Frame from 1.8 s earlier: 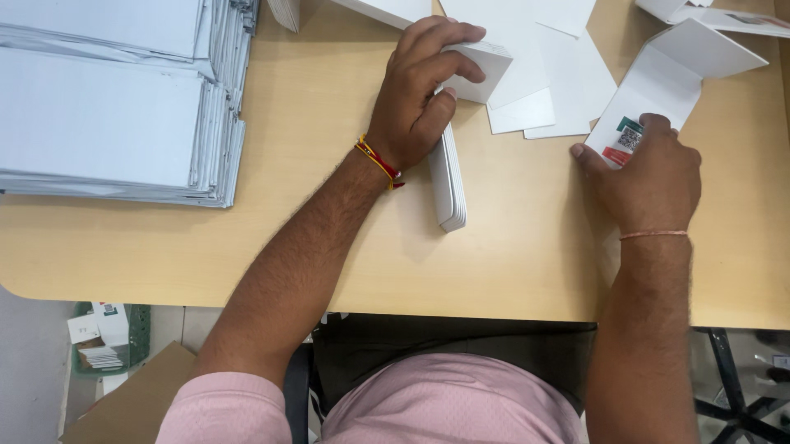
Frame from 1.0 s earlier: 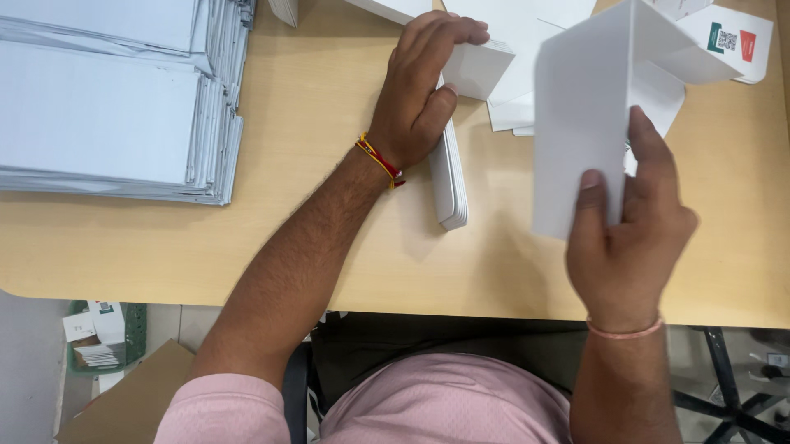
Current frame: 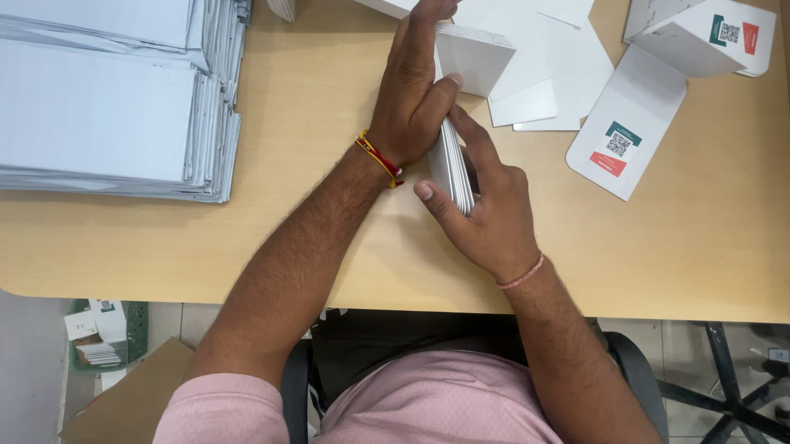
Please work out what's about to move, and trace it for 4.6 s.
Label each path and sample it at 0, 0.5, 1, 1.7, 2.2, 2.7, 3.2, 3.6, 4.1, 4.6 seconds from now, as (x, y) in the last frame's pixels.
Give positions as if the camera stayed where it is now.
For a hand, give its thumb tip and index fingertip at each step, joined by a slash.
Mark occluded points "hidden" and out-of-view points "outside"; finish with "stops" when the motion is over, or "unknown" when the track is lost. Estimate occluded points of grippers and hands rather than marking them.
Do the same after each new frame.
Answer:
folded white QR card: (630, 115) (630, 115) (628, 103) (638, 77) (525, 132) (457, 127) (454, 158) hidden hidden hidden
folded white QR card: (716, 32) (716, 32) (716, 32) (716, 32) (716, 32) (716, 32) (716, 32) (716, 32) (671, 21) (540, 107)
left hand: (452, 84)/(447, 3) (440, 86)/(467, 77) (440, 90)/(461, 78) (439, 90)/(463, 62) (450, 85)/(467, 22) (469, 88)/(438, 4) (439, 89)/(479, 38) (443, 93)/(483, 40) (447, 98)/(486, 46) (450, 95)/(485, 44)
right hand: (413, 184)/(453, 104) (497, 147)/(505, 110) (563, 160)/(639, 113) (617, 145)/(618, 109) (547, 202)/(559, 168) (458, 174)/(478, 124) (437, 176)/(462, 96) (605, 56)/(627, 21) (680, 43)/(692, 20) (555, 107)/(568, 87)

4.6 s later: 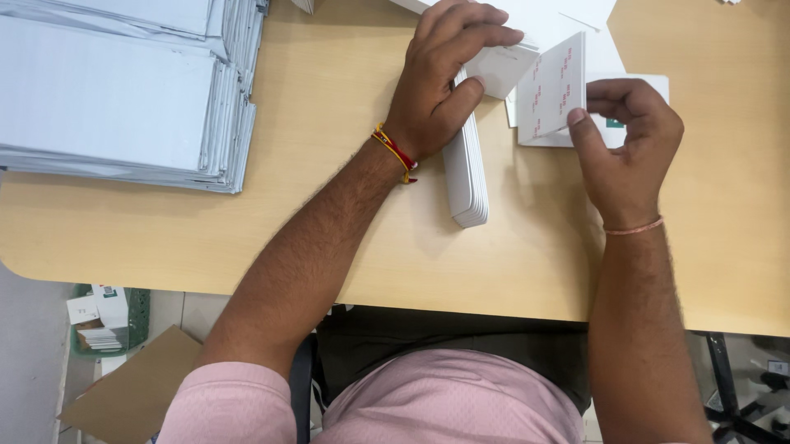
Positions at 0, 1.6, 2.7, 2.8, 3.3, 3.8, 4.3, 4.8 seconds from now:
folded white QR card: (580, 105) (608, 91) stops
folded white QR card: hidden hidden (530, 180) (525, 177) (512, 131) (523, 132) (480, 129) (477, 166)
left hand: (469, 91)/(508, 41) (467, 88)/(508, 38) (467, 90)/(507, 41) (466, 91)/(506, 41) (466, 88)/(507, 38) (466, 85)/(499, 29) (489, 76)/(474, 1) (461, 86)/(500, 43)

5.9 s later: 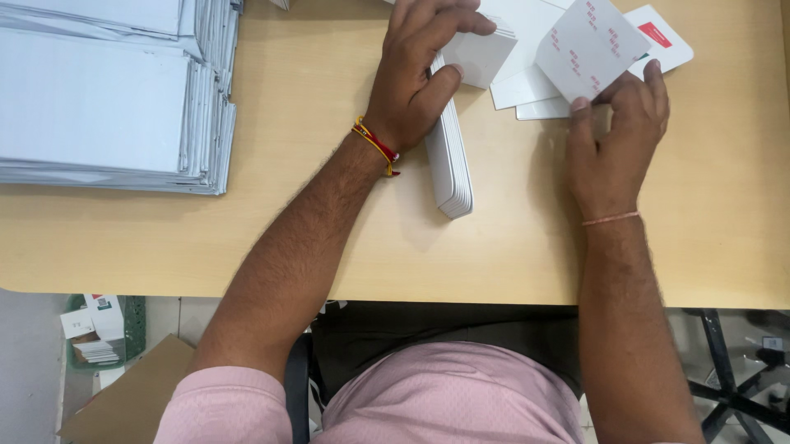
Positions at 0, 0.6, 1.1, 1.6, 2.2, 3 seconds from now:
stack of folded white cards: (448, 154) (448, 161) (446, 161) (447, 160) (457, 143) (511, 106)
folded white QR card: (611, 49) (581, 90) (527, 117) (475, 111) (471, 150) hidden
left hand: (448, 77)/(480, 30) (447, 86)/(480, 41) (446, 78)/(467, 20) (459, 61)/outside (454, 63)/outside (455, 69)/(461, 24)
right hand: (584, 106)/(597, 103) (553, 125)/(594, 74) (559, 159)/(571, 124) (461, 172)/(504, 94) (429, 166)/(471, 110) (550, 146)/(575, 92)

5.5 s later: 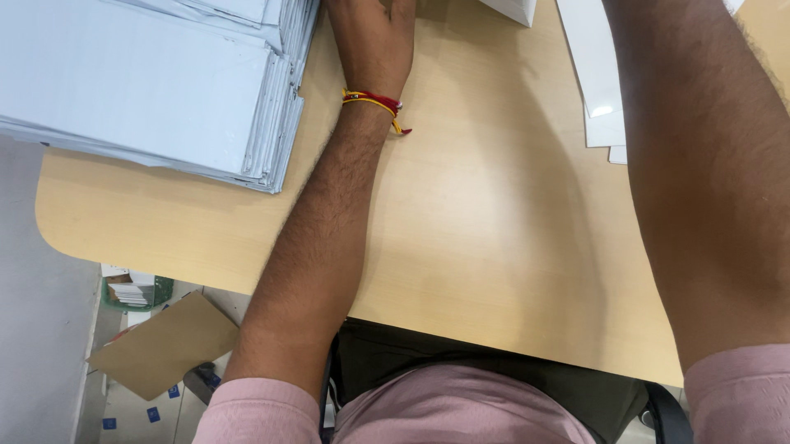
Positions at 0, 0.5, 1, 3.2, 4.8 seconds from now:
stack of folded white cards: (509, 10) (508, 9) (507, 9) (507, 9) outside

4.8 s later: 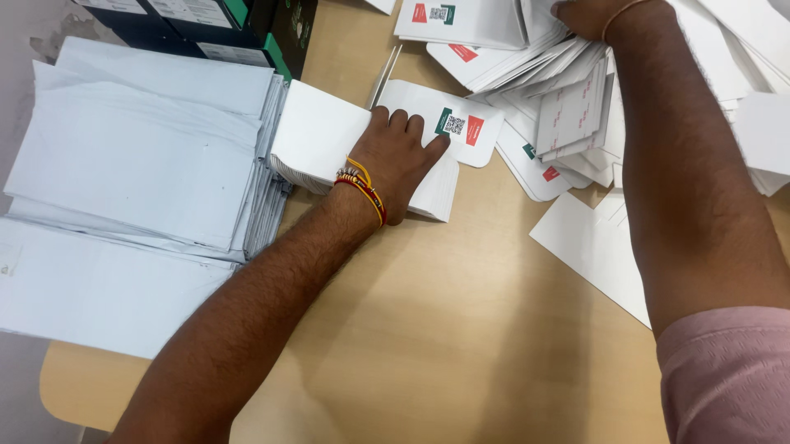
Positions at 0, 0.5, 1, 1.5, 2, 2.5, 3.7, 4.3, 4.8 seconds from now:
stack of folded white cards: (352, 150) (355, 107) (419, 38) (425, 65) (399, 93) (397, 107) hidden hidden hidden
bunch of nested white cards: (531, 43) (534, 36) (523, 111) (522, 147) (515, 172) (513, 181) (501, 195) stops
fanned pile of folded QR cards: (568, 105) (575, 133) (578, 244) (582, 288) (578, 306) (581, 313) (556, 257) (566, 251) (593, 259)
folded white QR card: hidden hidden (689, 305) (689, 305) (689, 305) (689, 305) (631, 290) (705, 289) (625, 327)
left hand: (392, 197)/(439, 133) (410, 178)/(470, 120) (415, 101)/(452, 28) (441, 119)/(483, 58) (405, 138)/(455, 84) (435, 143)/(447, 101) (504, 311)/(496, 255) (512, 293)/(500, 249) (556, 402)/(507, 243)
right hand: (554, 8)/outside (545, 47)/(545, 7) (526, 154)/(511, 113) (523, 195)/(504, 156) (514, 215)/(495, 180) (515, 228)/(496, 196) (580, 276)/(636, 233) (700, 271)/(717, 257) (655, 308)/(694, 243)

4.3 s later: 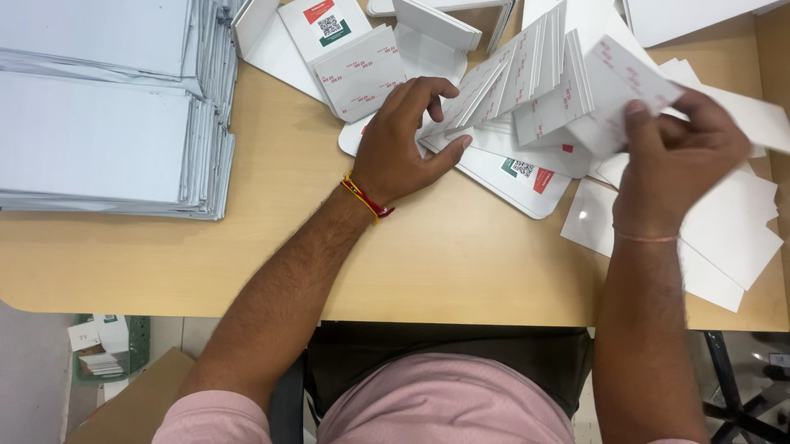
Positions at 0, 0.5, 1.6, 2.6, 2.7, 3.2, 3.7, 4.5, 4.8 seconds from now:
fanned pile of folded QR cards: (518, 86) (541, 64) stops
folded white QR card: (642, 99) (563, 100) (462, 187) (451, 153) (458, 166) (466, 165) (466, 165) (467, 184) (467, 187)
folded white QR card: (346, 52) (346, 52) (346, 52) (346, 52) (346, 52) (363, 33) (387, 27) (672, 127) (714, 129)
left hand: (465, 143)/(454, 95) (499, 229)/(457, 64) (409, 129)/(419, 97) (438, 106)/(446, 96) (454, 114)/(461, 114) (363, 50)/(306, 17) (370, 52)/(361, 40) (475, 111)/(453, 79) (470, 105)/(462, 93)
right hand: (640, 103)/(658, 87) (594, 116)/(641, 49) (488, 270)/(492, 189) (488, 245)/(480, 168) (487, 246)/(481, 168) (452, 234)/(487, 160) (497, 221)/(519, 161) (692, 138)/(714, 115) (735, 153)/(730, 139)

